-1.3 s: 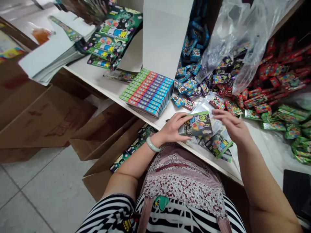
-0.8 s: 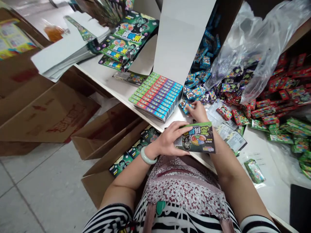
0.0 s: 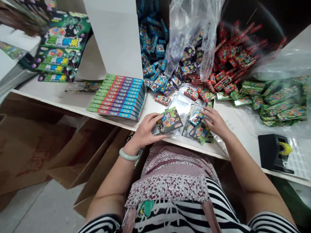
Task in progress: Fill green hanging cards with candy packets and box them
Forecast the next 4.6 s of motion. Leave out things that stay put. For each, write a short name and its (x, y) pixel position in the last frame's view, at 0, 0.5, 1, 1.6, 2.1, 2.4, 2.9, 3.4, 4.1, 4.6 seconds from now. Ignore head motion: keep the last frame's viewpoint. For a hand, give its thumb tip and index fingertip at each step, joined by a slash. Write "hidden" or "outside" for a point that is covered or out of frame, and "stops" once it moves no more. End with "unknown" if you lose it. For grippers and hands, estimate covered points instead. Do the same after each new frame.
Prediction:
green and black hanging card pouch: (168, 122) (176, 124) (181, 130) (180, 126) (180, 126) (181, 128) (183, 131) (184, 125) (190, 137) (189, 140)
blue candy packet: (196, 117) (197, 122) (200, 130) (202, 122) (201, 120) (198, 127) (199, 132) hidden hidden hidden
left hand: (166, 136)/(164, 114) (172, 139)/(174, 118) (175, 143)/(180, 122) (175, 140)/(178, 118) (175, 140)/(178, 118) (176, 141)/(179, 120) (177, 146)/(181, 123) (183, 140)/(181, 117) (187, 132)/(181, 114) (185, 127)/(185, 121)
right hand: (202, 119)/(197, 112) (200, 132)/(196, 112) (203, 135)/(190, 123) (202, 130)/(194, 116) (202, 128)/(196, 112) (201, 133)/(194, 120) (199, 140)/(192, 126) (196, 130)/(195, 120) (201, 124)/(201, 121) (199, 123)/(199, 125)

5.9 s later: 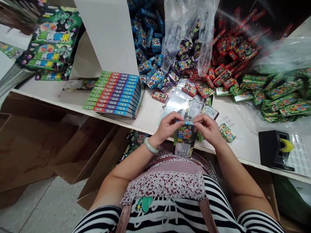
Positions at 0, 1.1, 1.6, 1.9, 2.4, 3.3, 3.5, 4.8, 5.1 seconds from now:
green and black hanging card pouch: (185, 138) (183, 139) (185, 140) (184, 131) (188, 136) (186, 137) (186, 137) (130, 88) (99, 67)
left hand: (184, 122)/(182, 122) (182, 122)/(181, 125) (183, 126)/(185, 123) (179, 116)/(179, 113) (186, 120)/(184, 118) (187, 119)/(185, 121) (189, 121)/(186, 120) (109, 100)/(114, 93) unknown
right hand: (193, 124)/(194, 124) (191, 124)/(191, 127) (193, 128)/(190, 125) (233, 120)/(231, 118) (233, 124)/(233, 126) (188, 119)/(192, 119) (188, 118)/(191, 118) (136, 91)/(138, 83) (108, 72)/(107, 62)

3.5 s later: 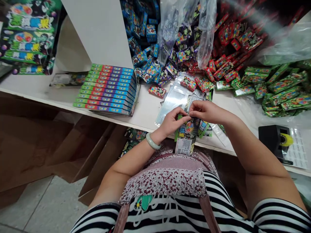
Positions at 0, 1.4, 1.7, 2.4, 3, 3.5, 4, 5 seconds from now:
green and black hanging card pouch: (187, 134) (124, 82) (85, 58) (77, 61) hidden hidden hidden hidden
candy display box with white lid: (106, 89) (106, 89) (106, 89) (106, 89) (115, 92) (108, 93) (124, 88) (125, 89)
left hand: (190, 118)/(186, 117) (102, 96)/(107, 87) unknown
right hand: (189, 114)/(192, 115) (131, 86)/(132, 76) (96, 63)/(95, 51) (92, 69)/(79, 49) (99, 93)/(99, 84) (115, 80)/(116, 74) (132, 87)/(135, 77) (127, 114)/(125, 96)

